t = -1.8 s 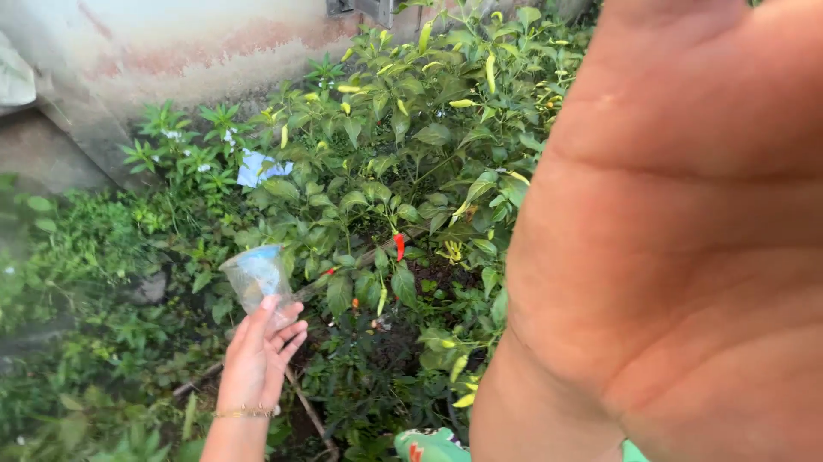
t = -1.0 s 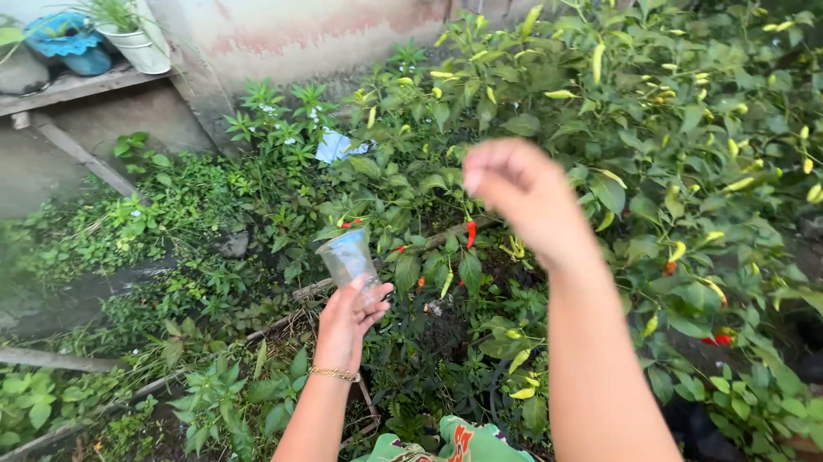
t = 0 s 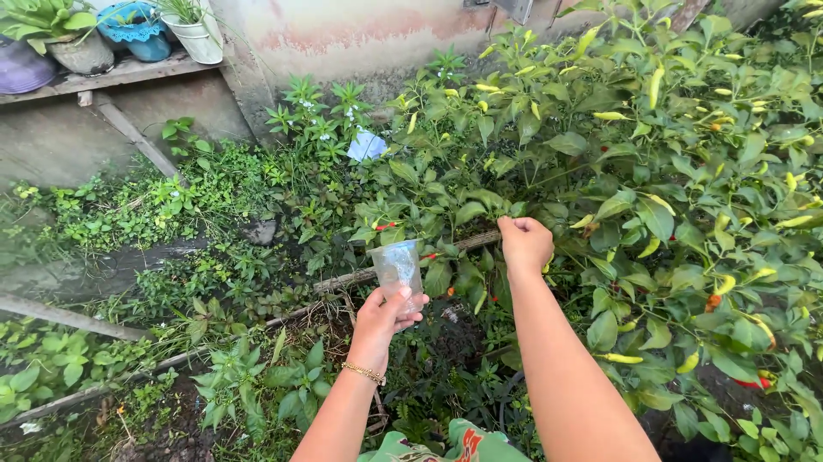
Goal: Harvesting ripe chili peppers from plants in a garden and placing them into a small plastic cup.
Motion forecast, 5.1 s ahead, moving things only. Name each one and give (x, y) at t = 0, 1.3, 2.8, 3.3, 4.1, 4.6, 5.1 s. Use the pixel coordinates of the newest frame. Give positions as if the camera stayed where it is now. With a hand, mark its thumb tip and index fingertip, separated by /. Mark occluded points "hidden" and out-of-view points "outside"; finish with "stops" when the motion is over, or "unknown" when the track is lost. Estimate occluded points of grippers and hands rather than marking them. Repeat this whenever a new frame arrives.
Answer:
clear plastic cup with blue rim label: (400, 277) (411, 274) (407, 272) (407, 268) (411, 292) (394, 295) (349, 313)
red chili pepper: hidden (511, 270) (505, 251) (484, 255) (439, 265) (392, 292) (336, 331)
left hand: (404, 291)/(409, 288) (415, 289)/(421, 288) (410, 288)/(417, 288) (411, 283)/(418, 282) (430, 323)/(406, 296) (411, 324)/(383, 297) (365, 337)/(334, 316)
right hand: (503, 221)/(507, 229) (509, 230)/(497, 238) (508, 229)/(504, 227) (501, 231)/(504, 231) (444, 248)/(437, 236) (412, 265)/(410, 255) (403, 216)/(403, 216)

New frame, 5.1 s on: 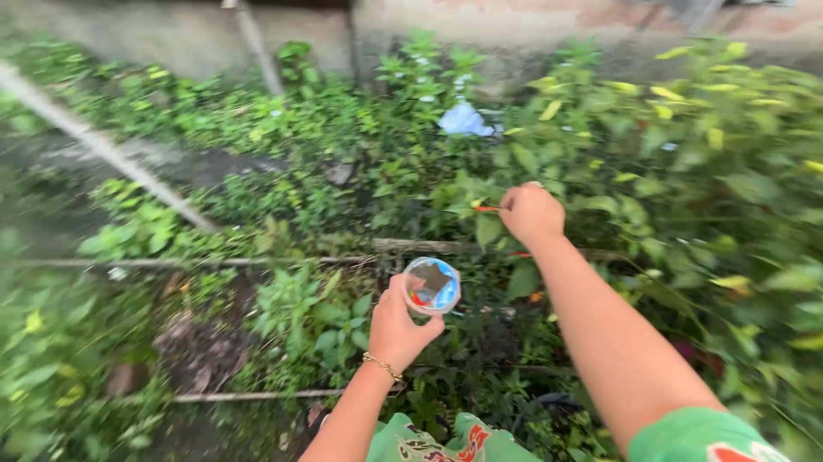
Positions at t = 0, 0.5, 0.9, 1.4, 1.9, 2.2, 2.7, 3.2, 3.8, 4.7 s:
clear plastic cup with blue rim label: (430, 286) (407, 300) (418, 300) (420, 303) (446, 298) (474, 308) (449, 313) (444, 305) (448, 309) (451, 310)
red chili pepper: (419, 300) (395, 309) (407, 308) (408, 312) (437, 312) (464, 320) hidden hidden hidden hidden
red chili pepper: (486, 208) (490, 202) (514, 201) (523, 206) (520, 233) (478, 309) (439, 315) (435, 307) (440, 309) (443, 309)
red chili pepper: (521, 254) (521, 254) (521, 254) (521, 254) (521, 254) (521, 254) (521, 254) (521, 254) (531, 241) (544, 236)
left hand: (439, 315)/(414, 283) (418, 327)/(391, 287) (426, 327)/(401, 285) (428, 332)/(405, 288) (453, 329)/(430, 289) (475, 340)/(459, 298) (452, 344)/(433, 306) (449, 339)/(430, 297) (452, 341)/(433, 301) (455, 342)/(435, 302)
right hand: (505, 206)/(504, 207) (515, 208)/(516, 203) (540, 206)/(542, 206) (536, 207)/(536, 207) (537, 259)/(535, 257) (498, 334)/(504, 322) (540, 254)/(542, 254) (545, 254)/(552, 252) (553, 251)/(560, 250) (559, 244)/(570, 244)

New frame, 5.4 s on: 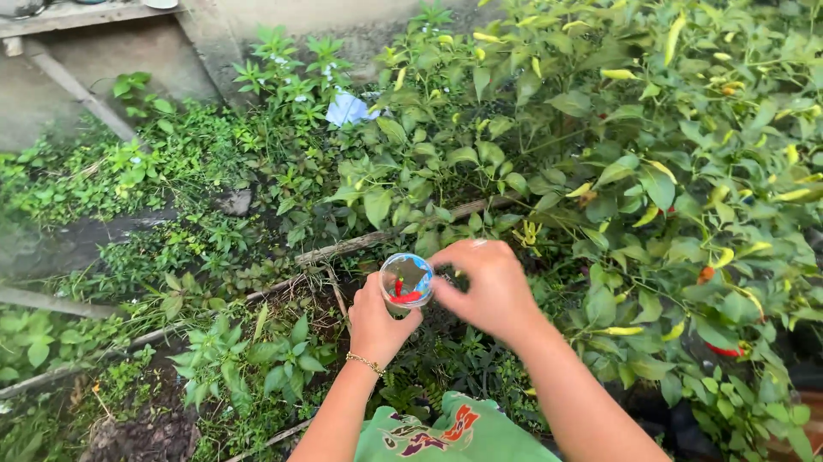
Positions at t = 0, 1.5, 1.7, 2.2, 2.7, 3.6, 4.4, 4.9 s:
clear plastic cup with blue rim label: (405, 282) (405, 295) (406, 296) (404, 297) (411, 295) (417, 297) (432, 292) (497, 282)
orange-red chili pepper: hidden (494, 248) (491, 256) (492, 257) (500, 259) hidden (488, 265) (499, 277)
left hand: (417, 313)/(391, 280) (417, 319)/(393, 275) (419, 317)/(396, 275) (420, 317)/(396, 278) (425, 317)/(401, 276) (427, 322)/(404, 277) (438, 321)/(420, 274) (509, 316)/(494, 275)
right hand: (437, 279)/(437, 261) (493, 219)/(489, 226) (491, 225)/(488, 232) (484, 230)/(490, 237) (491, 235)/(496, 242) (496, 245)/(494, 242) (506, 261)/(498, 234) (548, 310)/(545, 278)

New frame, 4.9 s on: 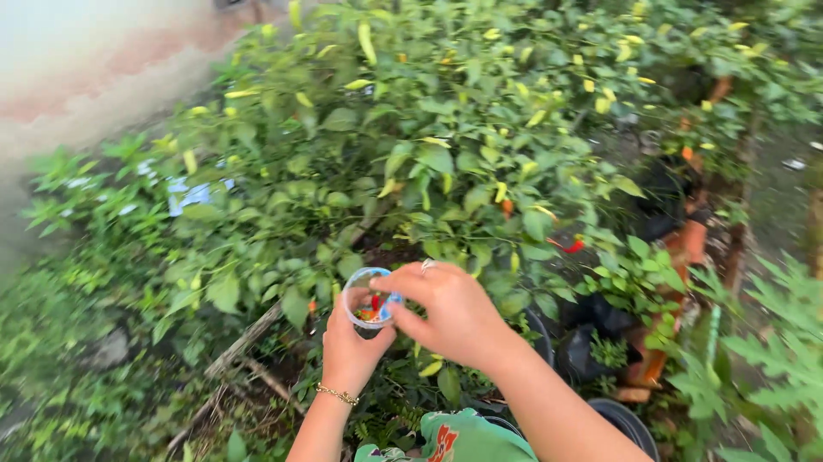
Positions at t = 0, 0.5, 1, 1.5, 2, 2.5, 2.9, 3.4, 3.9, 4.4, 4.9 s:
clear plastic cup with blue rim label: (370, 299) (384, 283) (377, 288) (373, 282) (365, 283) (361, 282) (358, 282) stops
orange-red chili pepper: (364, 295) (381, 297) hidden hidden hidden (360, 294) (358, 293) (356, 291) hidden hidden hidden
red chili pepper: (572, 246) (572, 246) (573, 242) (564, 261) (552, 264) (551, 272) (559, 272) (555, 269) (558, 271) (559, 267) (599, 257)
left hand: (394, 323)/(365, 294) (407, 308)/(380, 275) (400, 314)/(373, 280) (397, 306)/(371, 274) (391, 306)/(361, 272) (386, 305)/(356, 271) (384, 303)/(353, 271) stops
right hand: (393, 310)/(377, 284) (580, 277)/(578, 262) (583, 241)/(576, 239) (569, 253)/(563, 252) (561, 255)/(558, 253) (560, 259)/(555, 252) (570, 253)/(566, 254) (568, 258)/(558, 250) (567, 257)/(564, 256) (563, 252)/(562, 258) (593, 254)/(632, 246)

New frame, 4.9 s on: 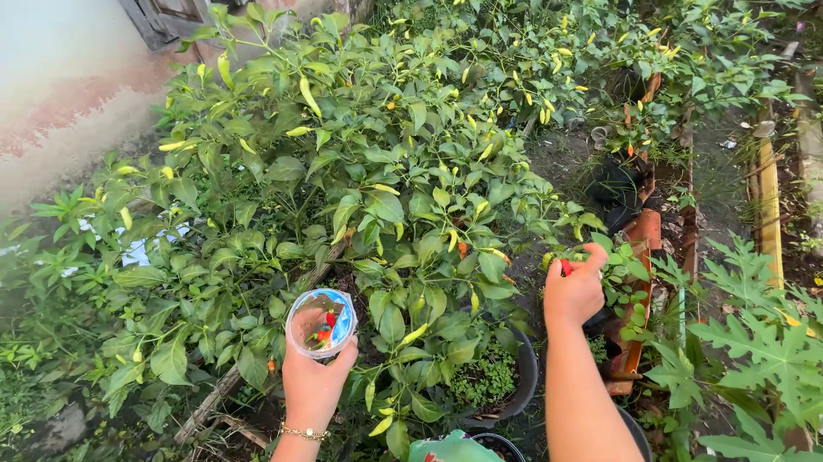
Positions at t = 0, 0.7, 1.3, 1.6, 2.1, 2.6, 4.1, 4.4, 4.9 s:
clear plastic cup with blue rim label: (321, 323) (319, 332) (316, 340) (312, 341) (330, 310) (375, 255) (374, 278) (366, 286) (376, 294)
orange-red chili pepper: hidden hidden hidden hidden (339, 312) (382, 262) (380, 289) (368, 298) (372, 314)
red chili pepper: (566, 267) (562, 257) (536, 270) (536, 270) (536, 287) (534, 289) (533, 255) (515, 246) (408, 266)
left hand: (353, 342)/(317, 311) (352, 348)/(315, 318) (350, 355)/(312, 328) (348, 356)/(310, 329) (364, 328)/(327, 292) (407, 283)/(373, 235) (401, 306)/(366, 262) (390, 317)/(354, 275) (389, 329)/(358, 295)
right hand: (560, 262)/(595, 251) (551, 263)/(552, 242) (556, 250)/(557, 250) (555, 262)/(554, 262) (542, 269)/(545, 263) (542, 273)/(545, 273) (544, 249)/(548, 245) (522, 232)/(526, 231) (435, 242)/(437, 239)

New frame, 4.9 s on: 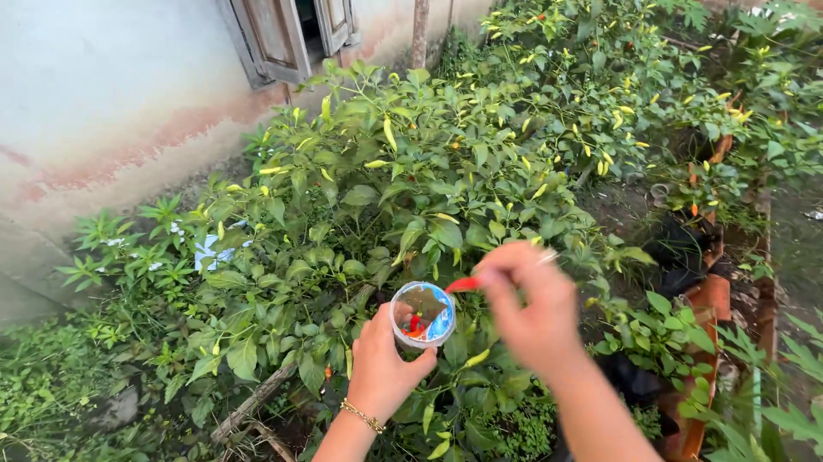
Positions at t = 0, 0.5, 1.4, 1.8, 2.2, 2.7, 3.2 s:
clear plastic cup with blue rim label: (422, 316) (390, 325) (375, 317) (368, 318) (364, 322) (361, 326) (365, 329)
red chili pepper: (463, 285) (385, 328) (369, 322) (363, 322) (357, 327) (356, 333) (363, 335)
left hand: (430, 351)/(406, 314) (407, 358)/(375, 322) (391, 350)/(361, 320) (387, 350)/(355, 319) (384, 356)/(350, 324) (383, 360)/(349, 330) (388, 363)/(354, 330)
right hand: (486, 270)/(488, 268) (562, 231)/(549, 219) (502, 230)/(502, 216) (513, 256)/(517, 241) (530, 243)/(535, 230) (511, 258)/(516, 248) (502, 257)/(510, 251)

